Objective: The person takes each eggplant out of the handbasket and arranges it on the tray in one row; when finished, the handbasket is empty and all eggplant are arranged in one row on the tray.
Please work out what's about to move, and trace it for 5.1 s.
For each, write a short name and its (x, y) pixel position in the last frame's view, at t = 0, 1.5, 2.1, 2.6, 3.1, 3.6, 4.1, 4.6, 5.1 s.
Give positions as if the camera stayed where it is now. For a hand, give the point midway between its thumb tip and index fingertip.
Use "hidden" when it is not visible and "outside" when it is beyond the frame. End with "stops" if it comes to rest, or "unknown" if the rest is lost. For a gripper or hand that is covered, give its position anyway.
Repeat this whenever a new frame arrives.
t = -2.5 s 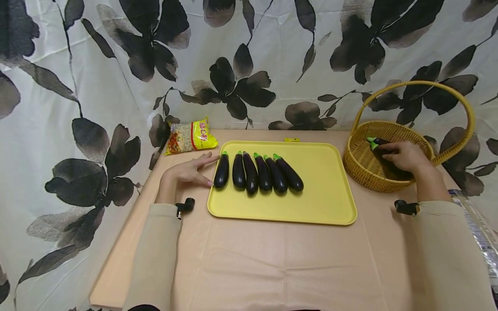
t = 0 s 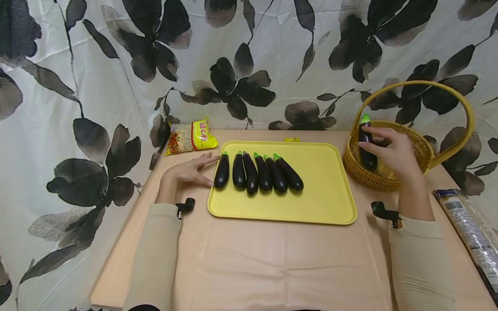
dark purple eggplant: (367, 144) (314, 166) (306, 173) (303, 176) stops
right hand: (361, 135) (305, 160) (297, 168) (294, 171) (294, 171) (294, 171) (298, 167) (317, 149) (337, 143)

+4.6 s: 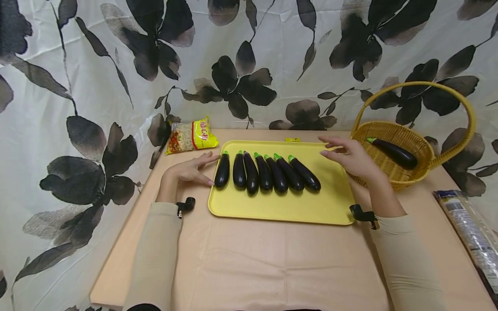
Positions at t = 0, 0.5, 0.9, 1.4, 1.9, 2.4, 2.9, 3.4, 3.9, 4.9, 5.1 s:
dark purple eggplant: (395, 153) (395, 153) (395, 153) (395, 153) (395, 153) (394, 153) (393, 154) (393, 155) (391, 151) (375, 143) (371, 143)
right hand: (320, 145) (340, 139) (352, 139) (364, 143) (373, 144) (380, 146) (383, 148) (383, 148) (381, 142) (370, 134) (365, 134)

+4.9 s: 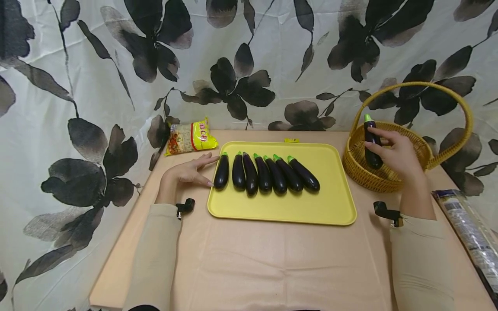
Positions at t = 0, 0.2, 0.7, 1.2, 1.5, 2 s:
dark purple eggplant: (373, 143) (368, 144) (349, 146) (332, 153) (325, 161) (319, 171)
right hand: (368, 134) (363, 134) (343, 139) (325, 148) (317, 156) (313, 165)

